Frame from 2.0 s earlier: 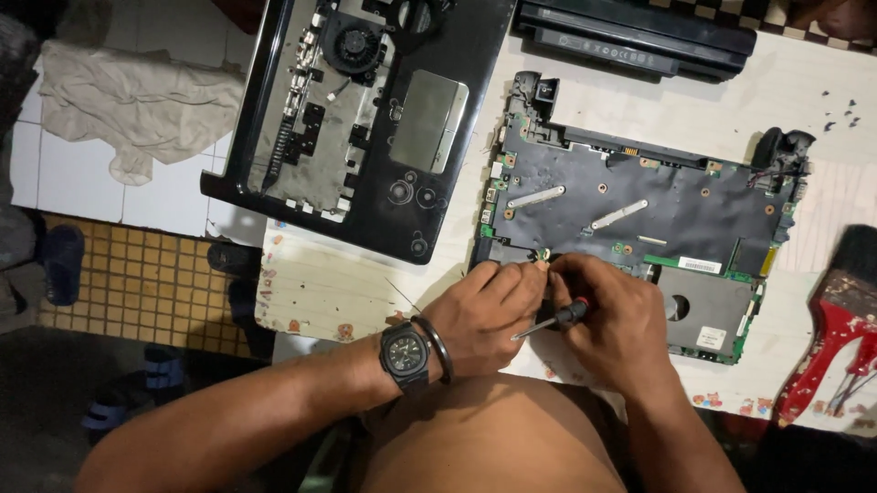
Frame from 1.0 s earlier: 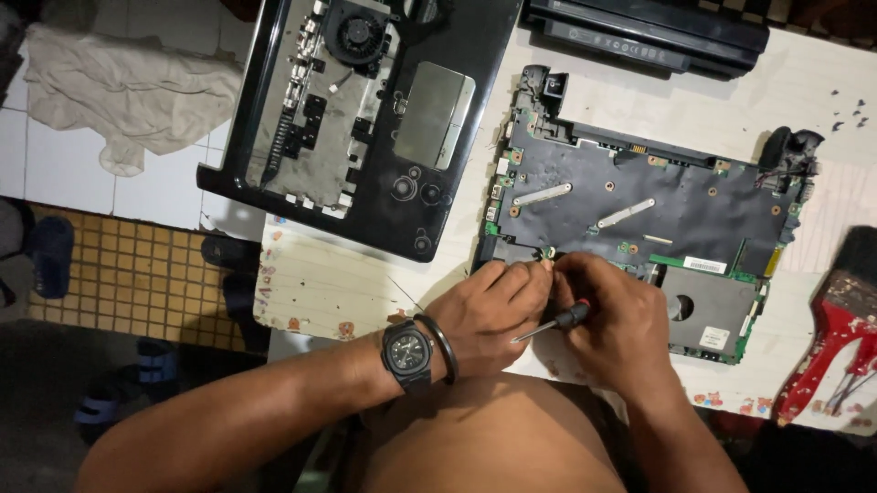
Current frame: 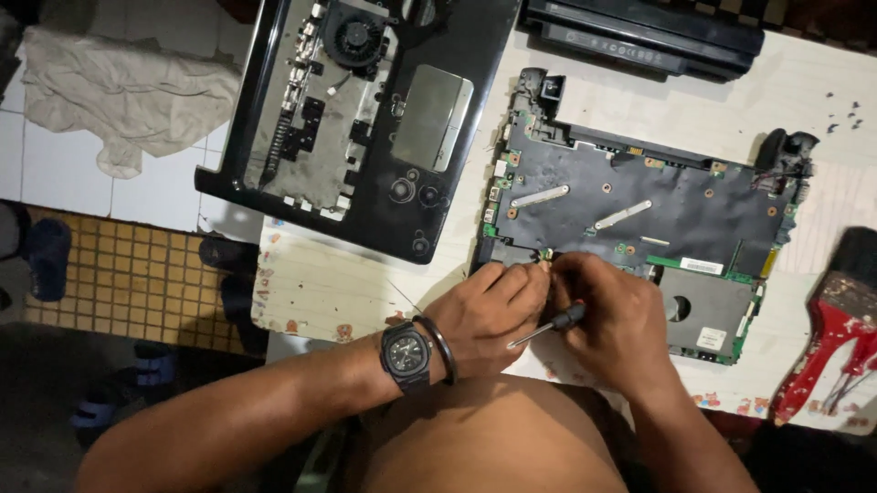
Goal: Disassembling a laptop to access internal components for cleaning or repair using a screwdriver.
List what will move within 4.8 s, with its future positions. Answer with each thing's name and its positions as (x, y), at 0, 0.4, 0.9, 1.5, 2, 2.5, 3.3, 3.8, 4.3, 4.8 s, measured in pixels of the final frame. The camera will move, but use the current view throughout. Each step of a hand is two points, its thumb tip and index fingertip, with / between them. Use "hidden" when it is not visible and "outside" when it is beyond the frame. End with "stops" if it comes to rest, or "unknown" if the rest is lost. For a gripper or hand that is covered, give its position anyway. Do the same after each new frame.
screwdriver with black and red handle: (554, 323) (555, 322) (544, 322) (529, 321) (583, 332) (540, 331) (813, 359) (780, 348) stops
left hand: (539, 316)/(539, 297) (541, 314)/(543, 294) (546, 315)/(551, 290) (542, 313)/(558, 272) (537, 315)/(553, 271) (535, 313)/(551, 270) (533, 310)/(562, 275) (529, 308)/(571, 285) (529, 306)/(573, 288) (574, 359)/(589, 324)
right hand: (550, 283)/(555, 274) (550, 281)/(554, 270) (551, 300)/(555, 276) (569, 310)/(556, 284) (584, 288)/(579, 278) (576, 321)/(558, 285) (810, 311)/(786, 302) (780, 306)/(768, 298) stops

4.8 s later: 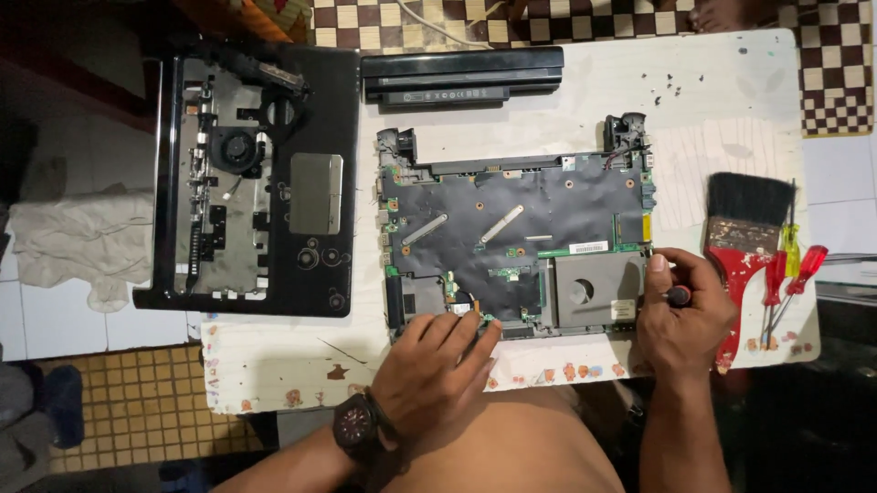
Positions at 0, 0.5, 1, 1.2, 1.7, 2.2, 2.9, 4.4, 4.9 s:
screwdriver with black and red handle: (678, 297) (590, 403) (557, 397) (557, 395) (558, 392) (557, 392) (555, 393) (641, 372) (669, 358)
right hand: (661, 260)/(659, 254) (571, 349)/(565, 324) (543, 345)/(534, 321) (543, 342)/(534, 322) (544, 341)/(534, 322) (541, 343)/(533, 322) (541, 343)/(532, 323) (635, 312)/(630, 295) (643, 302)/(637, 282)

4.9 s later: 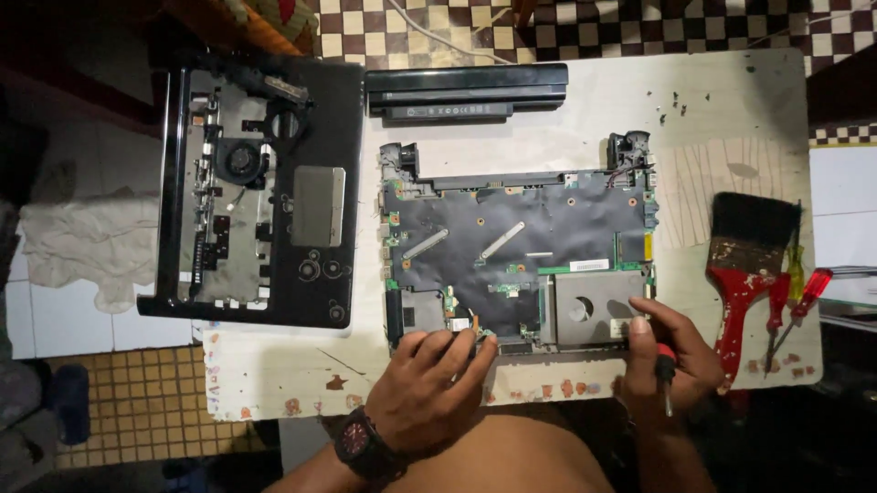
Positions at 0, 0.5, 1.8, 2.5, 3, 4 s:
screwdriver with black and red handle: (666, 379) (668, 378) (652, 374) (668, 371) (655, 367) (525, 418)
left hand: (488, 379)/(495, 342) (481, 383)/(490, 344) (365, 212)/(392, 174) (366, 209)/(395, 178) (378, 205)/(398, 175) (409, 222)/(405, 174)
right hand: (641, 322)/(636, 301) (641, 324)/(638, 305) (630, 321)/(626, 303) (641, 328)/(648, 304) (629, 322)/(636, 300) (514, 365)/(509, 339)

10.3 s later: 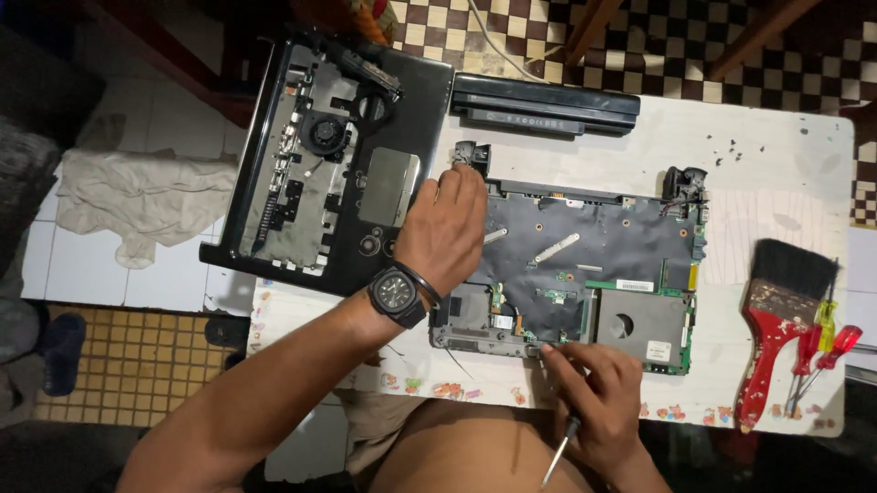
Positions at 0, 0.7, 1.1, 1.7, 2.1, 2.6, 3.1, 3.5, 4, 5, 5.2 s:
screwdriver with black and red handle: (569, 434) (562, 433) (572, 428) (574, 428) (571, 425) (570, 427) (573, 427) (576, 427) (695, 381) (822, 293) (838, 208)
left hand: (471, 221)/(474, 171) (471, 219)/(476, 170) (467, 217)/(473, 171) (469, 218)/(473, 171) (469, 217)/(473, 172) (470, 217)/(474, 173) (470, 218)/(474, 173) (471, 220)/(474, 172) (469, 218)/(475, 172) (459, 206)/(471, 174) (459, 204)/(472, 173)
right hand: (563, 387)/(547, 349) (555, 391)/(534, 352) (562, 382)/(554, 352) (568, 380)/(558, 351) (567, 379)/(560, 350) (565, 380)/(556, 353) (570, 377)/(556, 352) (571, 377)/(557, 353) (684, 385)/(697, 362) outside/(829, 281) (857, 208)/(862, 204)

